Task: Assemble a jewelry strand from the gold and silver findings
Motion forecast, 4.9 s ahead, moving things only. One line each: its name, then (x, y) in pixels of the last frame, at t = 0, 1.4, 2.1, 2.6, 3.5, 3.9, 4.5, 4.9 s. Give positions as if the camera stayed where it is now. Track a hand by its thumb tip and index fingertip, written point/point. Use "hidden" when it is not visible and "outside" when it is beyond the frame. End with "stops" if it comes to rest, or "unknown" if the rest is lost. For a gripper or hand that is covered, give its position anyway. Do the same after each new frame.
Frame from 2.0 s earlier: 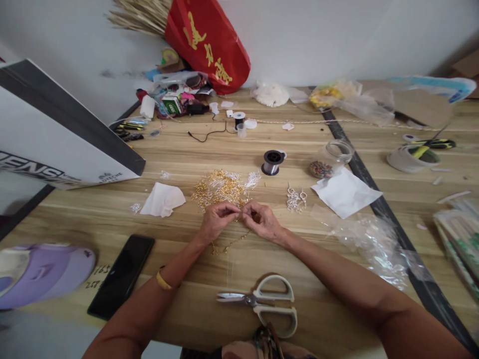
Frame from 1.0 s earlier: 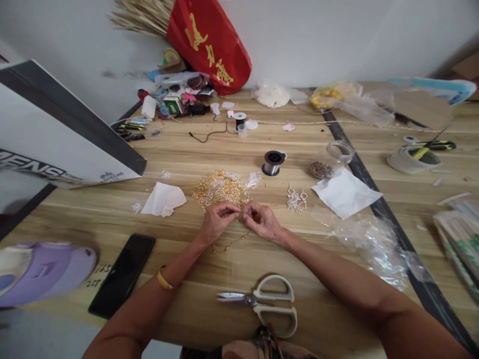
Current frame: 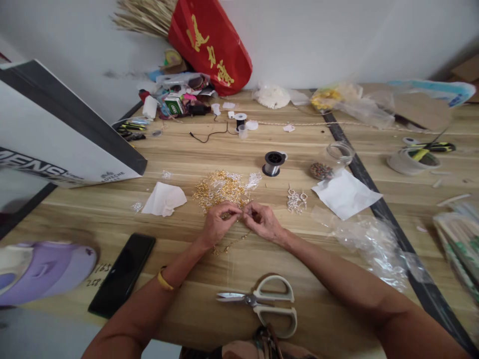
left hand: (241, 215)/(243, 215) (239, 225)/(240, 228) (243, 233)/(242, 239) (238, 211)/(237, 212) (243, 211)/(240, 214) stops

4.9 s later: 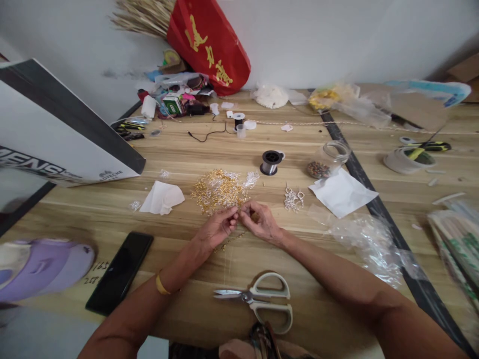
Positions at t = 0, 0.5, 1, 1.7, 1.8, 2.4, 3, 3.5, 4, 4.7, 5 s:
left hand: (240, 210)/(237, 212) (240, 211)/(238, 209) (241, 212)/(238, 211) (239, 210)/(238, 213) (238, 211)/(237, 213) (235, 209)/(235, 210) (234, 210)/(235, 211) (218, 225)/(218, 227) (207, 232)/(208, 238) stops
right hand: (241, 215)/(243, 216) (241, 214)/(242, 216) (241, 214)/(242, 216) (240, 213)/(241, 216) (242, 210)/(242, 214) (238, 216)/(237, 212) (239, 213)/(237, 214) (243, 207)/(242, 209) (241, 211)/(240, 214) (234, 224)/(234, 227) (235, 223)/(233, 225)

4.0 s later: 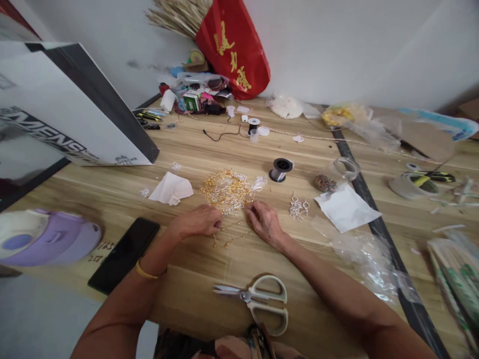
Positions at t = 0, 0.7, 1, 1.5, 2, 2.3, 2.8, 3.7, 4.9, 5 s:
left hand: (214, 227)/(214, 232) (217, 228)/(216, 232) (214, 226)/(213, 230) (217, 216)/(217, 218) (242, 208)/(243, 211) (246, 208)/(244, 211) (245, 207)/(243, 211) (244, 208)/(243, 212) (250, 203)/(247, 204) (251, 204)/(247, 206)
right hand: (249, 211)/(248, 214) (242, 223)/(241, 225) (243, 222)/(240, 223) (255, 206)/(254, 208) (256, 203)/(255, 206) (256, 202)/(256, 205) (256, 202)/(256, 205) (257, 202)/(256, 205) (255, 210)/(253, 210) (254, 210)/(253, 211)

